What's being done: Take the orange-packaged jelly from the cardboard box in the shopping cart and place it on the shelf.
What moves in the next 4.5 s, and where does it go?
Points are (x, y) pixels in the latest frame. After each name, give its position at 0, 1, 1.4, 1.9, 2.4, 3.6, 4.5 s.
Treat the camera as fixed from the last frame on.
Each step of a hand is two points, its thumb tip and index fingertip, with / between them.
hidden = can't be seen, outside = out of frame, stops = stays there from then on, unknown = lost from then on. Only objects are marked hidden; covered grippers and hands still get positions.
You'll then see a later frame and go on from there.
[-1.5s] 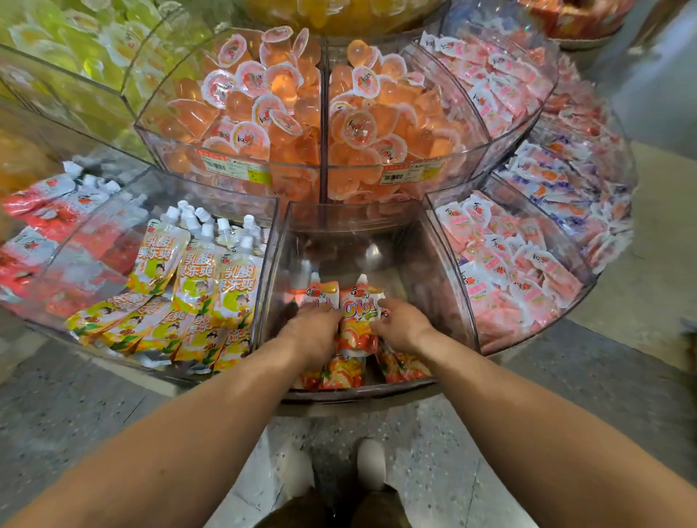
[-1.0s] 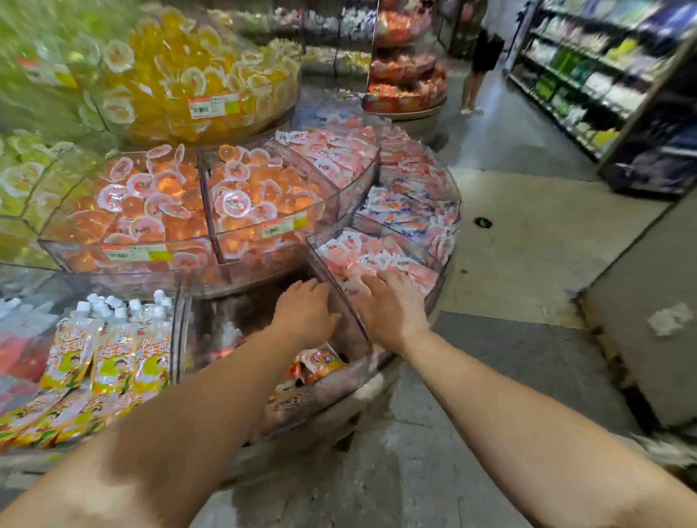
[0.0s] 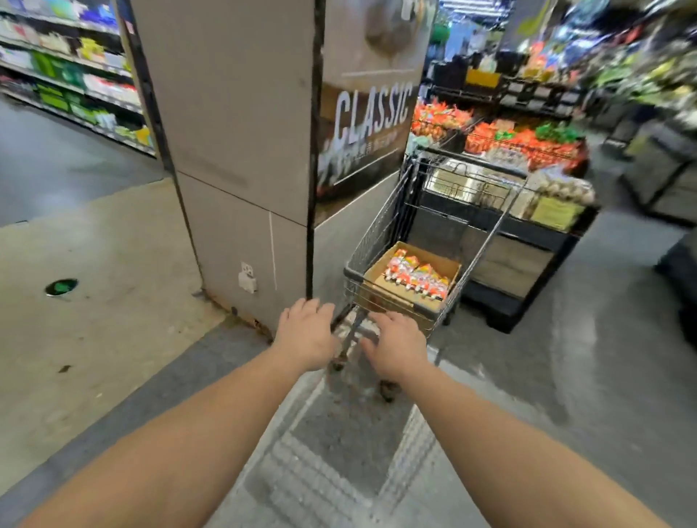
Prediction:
orange jelly pouch: hidden (397, 261) (397, 261) (397, 261) (399, 260) (400, 260) (323, 326)
orange jelly pouch: hidden (408, 271) (408, 271) (408, 271) (408, 271) (416, 268) (333, 295)
left hand: (340, 334)/(330, 304) (417, 241)/(406, 232) (412, 238)/(403, 236) (403, 259)/(393, 256) (398, 269)/(386, 273) (405, 257)/(401, 261) (340, 311)/(324, 319)
right hand: (360, 335)/(370, 311) (445, 238)/(450, 234) (435, 237)/(441, 236) (406, 249)/(409, 253) (400, 262)/(400, 263) (418, 260)/(416, 257) (347, 303)/(327, 300)

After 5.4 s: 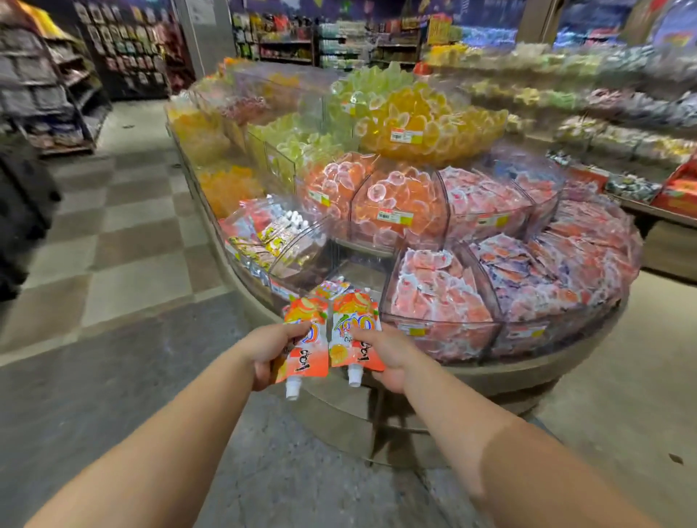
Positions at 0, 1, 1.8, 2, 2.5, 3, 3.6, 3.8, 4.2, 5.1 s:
orange jelly pouch: (306, 337) (333, 280) (331, 279) (331, 275) (326, 276) (326, 276) hidden hidden hidden hidden
orange jelly pouch: (356, 330) (354, 278) (347, 289) (347, 288) (339, 274) (314, 272) hidden hidden hidden hidden
left hand: (312, 328)/(315, 340) (334, 269)/(331, 268) (324, 288)/(334, 277) (324, 281)/(335, 272) (340, 282)/(346, 278) (405, 302)/(406, 295) unknown
right hand: (345, 334)/(346, 328) (343, 280)/(345, 276) (352, 286)/(355, 292) (351, 286)/(363, 290) (345, 280)/(355, 279) (412, 321)/(432, 313) unknown

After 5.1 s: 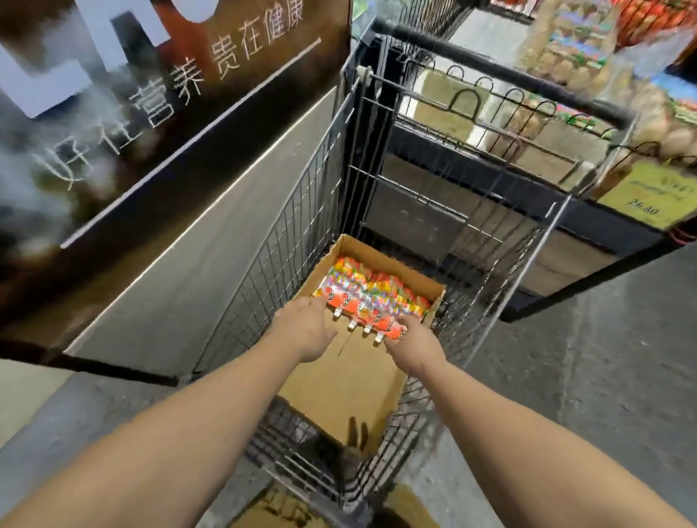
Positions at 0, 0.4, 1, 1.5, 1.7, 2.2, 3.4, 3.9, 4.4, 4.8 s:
orange jelly pouch: (383, 306) (383, 306) (366, 311) (330, 327) (332, 325) (313, 331) hidden hidden hidden hidden
orange jelly pouch: (403, 312) (403, 312) (403, 312) (393, 310) (390, 317) (350, 327) hidden hidden hidden hidden
left hand: (338, 324)/(322, 300) (345, 303)/(333, 284) (361, 303)/(341, 293) (340, 326)/(333, 322) (341, 322)/(334, 316) (326, 330)/(322, 320) unknown
right hand: (382, 337)/(396, 315) (375, 301)/(392, 297) (364, 303)/(369, 305) (380, 303)/(396, 315) (382, 314)/(392, 318) (339, 338)/(339, 323) unknown

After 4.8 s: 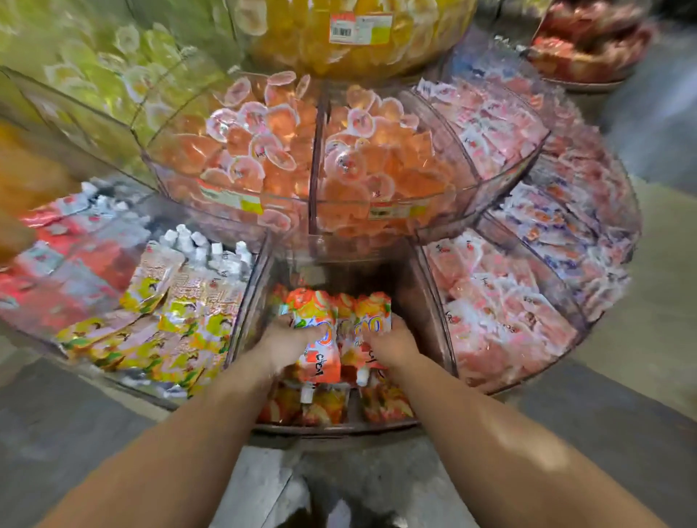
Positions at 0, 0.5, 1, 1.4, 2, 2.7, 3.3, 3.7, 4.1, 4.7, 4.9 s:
orange jelly pouch: (314, 335) (316, 339) (291, 324) (291, 324) (291, 324) (291, 324) hidden hidden hidden hidden hidden
orange jelly pouch: (370, 329) (370, 327) (375, 319) (367, 322) (362, 328) (408, 429) hidden hidden hidden hidden hidden
left hand: (324, 326)/(308, 327) (329, 330)/(300, 322) (378, 332)/(367, 313) (353, 330)/(357, 306) (348, 330)/(347, 303) outside/(636, 439) outside outside unknown
right hand: (362, 333)/(370, 322) (366, 357)/(363, 325) (391, 352)/(387, 336) (388, 367)/(377, 338) (377, 354)/(371, 338) outside outside unknown

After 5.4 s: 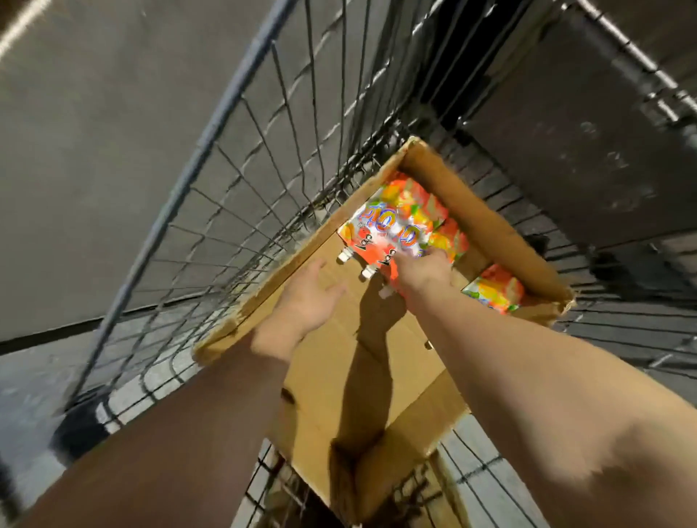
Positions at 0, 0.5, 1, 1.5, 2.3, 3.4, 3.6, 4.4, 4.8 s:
orange jelly pouch: (372, 212) (376, 211) (349, 289) (222, 449) outside outside outside outside outside
orange jelly pouch: (396, 226) (403, 227) (376, 299) (308, 427) outside outside outside outside outside
left hand: (345, 283)/(324, 261) (368, 223)/(358, 234) (364, 292)/(356, 294) (228, 497)/(236, 456) outside unknown
right hand: (397, 256)/(410, 256) (389, 224)/(396, 238) (367, 311)/(369, 307) (244, 510)/(257, 460) outside outside outside outside outside

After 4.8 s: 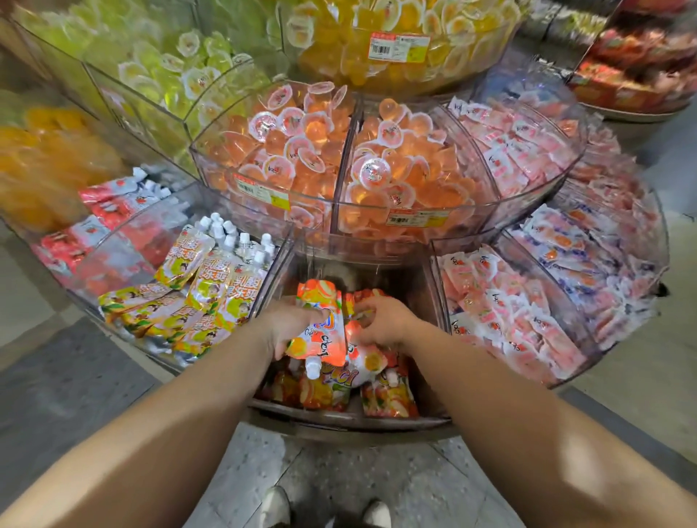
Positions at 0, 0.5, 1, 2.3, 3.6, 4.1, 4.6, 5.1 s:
orange jelly pouch: (319, 322) (321, 324) (321, 318) (326, 317) (324, 365) (331, 369) (331, 369) hidden
orange jelly pouch: (365, 351) (349, 391) (343, 364) (354, 333) (366, 368) (373, 370) (373, 370) hidden
left hand: (335, 309)/(312, 303) (338, 318)/(322, 319) (322, 319)/(306, 324) (339, 317)/(310, 265) (335, 380)/(340, 328) (371, 348)/(359, 312) outside outside
right hand: (351, 340)/(352, 310) (357, 381)/(359, 368) (350, 348)/(353, 346) (364, 345)/(360, 327) (368, 366)/(387, 335) (379, 337)/(391, 313) outside outside

